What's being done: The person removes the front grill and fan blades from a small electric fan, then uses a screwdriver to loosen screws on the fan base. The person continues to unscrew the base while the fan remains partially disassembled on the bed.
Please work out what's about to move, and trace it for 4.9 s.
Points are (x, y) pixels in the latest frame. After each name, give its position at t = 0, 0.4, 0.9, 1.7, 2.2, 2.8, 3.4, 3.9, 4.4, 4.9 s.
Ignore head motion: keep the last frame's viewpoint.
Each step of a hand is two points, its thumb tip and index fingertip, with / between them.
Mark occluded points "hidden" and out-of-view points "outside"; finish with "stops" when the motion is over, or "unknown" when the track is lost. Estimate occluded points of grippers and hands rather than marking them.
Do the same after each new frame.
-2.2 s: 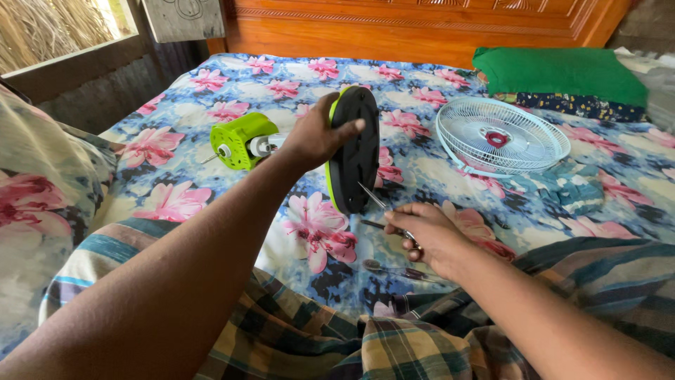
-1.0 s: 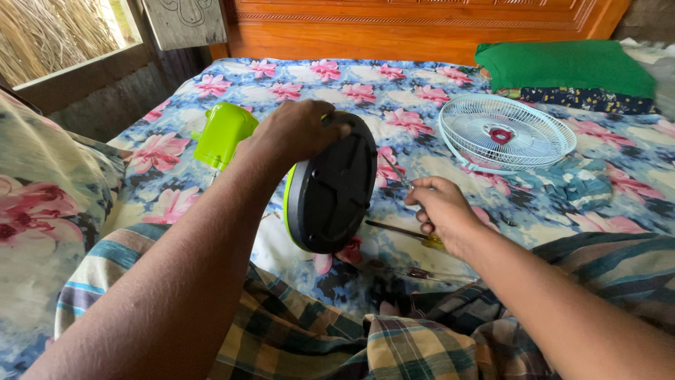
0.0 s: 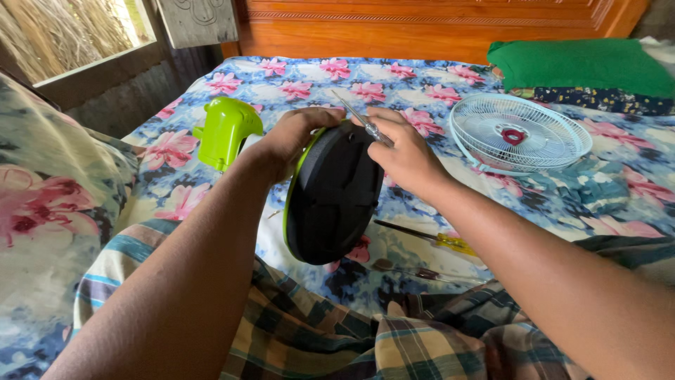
green table fan body with black round base: (325, 190) (320, 191) (312, 203) (314, 210) (320, 213) (320, 211) (320, 214) (321, 214) stops
clear-handled tester screwdriver: (366, 123) (363, 126) (356, 142) (404, 180) (397, 177) (395, 170) (403, 174) (410, 178) (399, 162) (417, 168)
left hand: (331, 120)/(344, 116) (328, 126)/(340, 120) (332, 110)/(330, 132) (360, 158)/(351, 149) (363, 154)/(344, 129) (359, 154)/(342, 137) (360, 152)/(343, 140) (368, 156)/(351, 135) (366, 165)/(384, 153) (365, 168)/(373, 158)
right hand: (370, 138)/(354, 112) (370, 148)/(350, 119) (359, 167)/(343, 136) (415, 188)/(404, 179) (403, 185)/(390, 173) (398, 173)/(400, 177) (393, 168)/(387, 175) (399, 162)/(384, 173) (400, 173)/(386, 164) (421, 154)/(412, 170)

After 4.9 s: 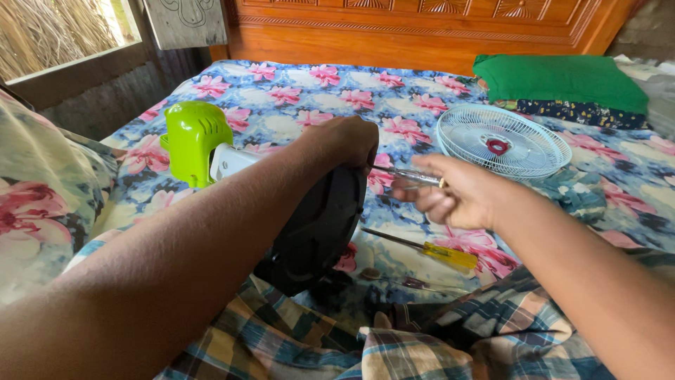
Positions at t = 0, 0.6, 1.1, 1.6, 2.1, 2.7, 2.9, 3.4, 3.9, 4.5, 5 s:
green table fan body with black round base: (319, 222) (320, 224) (320, 224) (315, 218) (315, 216) (313, 215) (313, 219) (313, 217) (315, 218) (307, 200) (356, 146)
clear-handled tester screwdriver: (410, 175) (411, 185) (408, 179) (405, 182) (399, 186) (396, 180) (398, 186) (400, 183) (407, 175) (409, 181) (412, 183)
left hand: (358, 175)/(367, 165) (360, 177)/(369, 165) (360, 179)/(370, 169) (357, 173)/(375, 145) (357, 164)/(377, 147) (358, 166)/(375, 151) (359, 167)/(375, 153) (358, 167)/(373, 153) (367, 171)/(367, 162) (270, 127)/(269, 131) (259, 176)/(254, 183)
right hand: (414, 162)/(405, 177) (415, 177)/(412, 182) (409, 182)/(407, 177) (403, 194)/(408, 189) (400, 196)/(411, 191) (393, 187)/(403, 186) (397, 181)/(393, 190) (401, 196)/(404, 184) (409, 187)/(410, 175) (405, 189)/(404, 188) (407, 195)/(404, 188)

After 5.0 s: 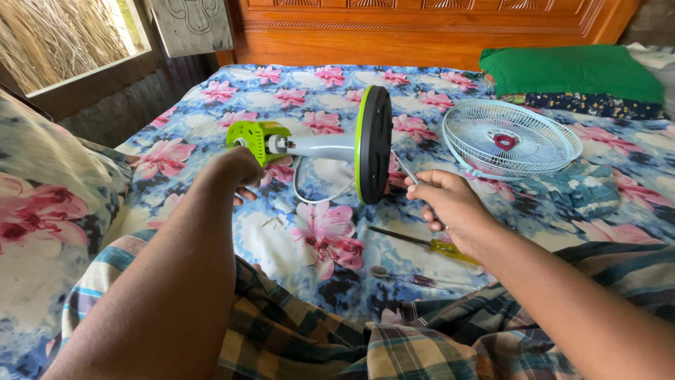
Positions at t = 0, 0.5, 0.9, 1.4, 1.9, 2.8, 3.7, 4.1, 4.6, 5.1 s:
green table fan body with black round base: (359, 146) (344, 168) (343, 179) (332, 197) (336, 199) (349, 161) stops
clear-handled tester screwdriver: (416, 182) (419, 184) (424, 189) (418, 206) (400, 230) (411, 222) (397, 218) stops
left hand: (263, 178)/(258, 184) (355, 118)/(337, 102) (354, 131)/(328, 83) (361, 118)/(339, 110) (359, 135)/(344, 127) (374, 232)/(349, 221) (371, 216)/(359, 210) (371, 217)/(358, 209) (370, 217)/(356, 209) (364, 213)/(360, 213)
right hand: (411, 194)/(407, 187) (414, 190)/(411, 186) (417, 188)/(416, 188) (410, 201)/(412, 202) (404, 241)/(397, 232) (420, 231)/(412, 220) (411, 228)/(398, 223) (406, 221)/(397, 224) (403, 219)/(391, 217) (391, 211)/(399, 223)

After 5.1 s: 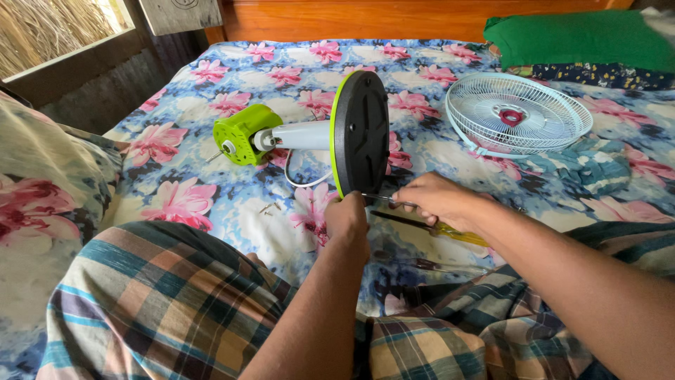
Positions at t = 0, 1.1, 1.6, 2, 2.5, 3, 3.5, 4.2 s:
right hand: (391, 193)/(399, 206) (401, 201)/(402, 209) (399, 204)/(408, 210) (399, 216)/(407, 208) (397, 209)/(403, 208) (399, 208)/(401, 206) (397, 205)/(398, 202) (399, 200)/(392, 210)

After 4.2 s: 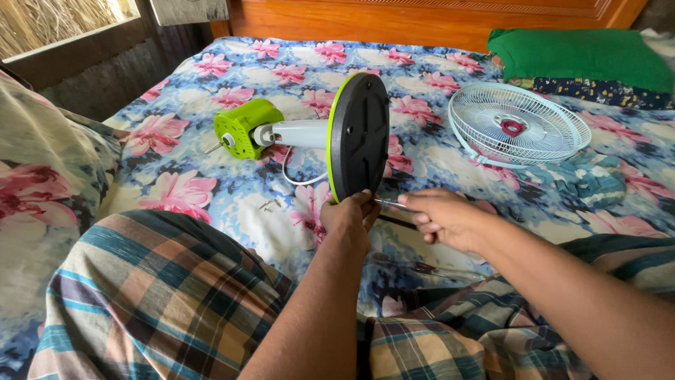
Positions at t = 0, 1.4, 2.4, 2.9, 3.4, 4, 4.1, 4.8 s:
right hand: (402, 201)/(394, 212) (397, 197)/(398, 214) (401, 193)/(399, 215) (401, 198)/(398, 216) (399, 199)/(396, 218) (397, 204)/(397, 204) (394, 207)/(396, 198) (399, 194)/(398, 210)

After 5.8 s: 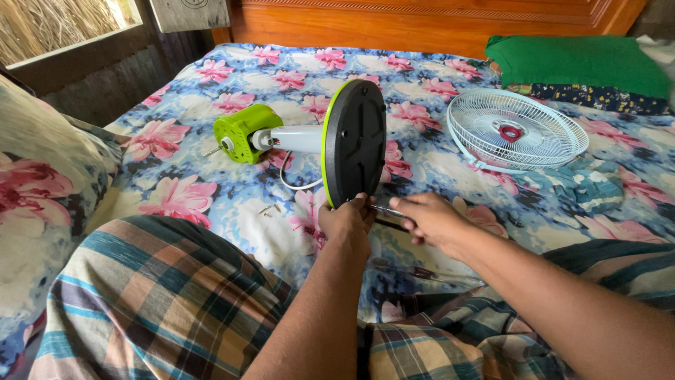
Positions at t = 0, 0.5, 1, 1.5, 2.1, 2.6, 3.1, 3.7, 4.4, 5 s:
green table fan body with black round base: (339, 141) (339, 141) (337, 141) (334, 142) (340, 140) (340, 136) (346, 136) (370, 143) stops
clear-handled tester screwdriver: (392, 211) (389, 208) (387, 215) (386, 216) (408, 259) (408, 259) (408, 259) (415, 252) (414, 230) (419, 225)
left hand: (361, 197)/(350, 195) (358, 200)/(345, 195) (355, 203)/(336, 195) (353, 203)/(329, 209) (332, 196)/(335, 193) (338, 174)/(337, 175) (345, 174)/(342, 177) (384, 178)/(388, 189) (367, 168)/(377, 166) (370, 160)/(385, 159)
right hand: (392, 201)/(389, 214) (396, 210)/(393, 215) (395, 217)/(396, 218) (388, 208)/(390, 216) (401, 226)/(407, 213) (342, 138)/(378, 82) (360, 146)/(381, 119) (413, 261)/(411, 249) (409, 228)/(401, 229) (416, 217)/(395, 220)

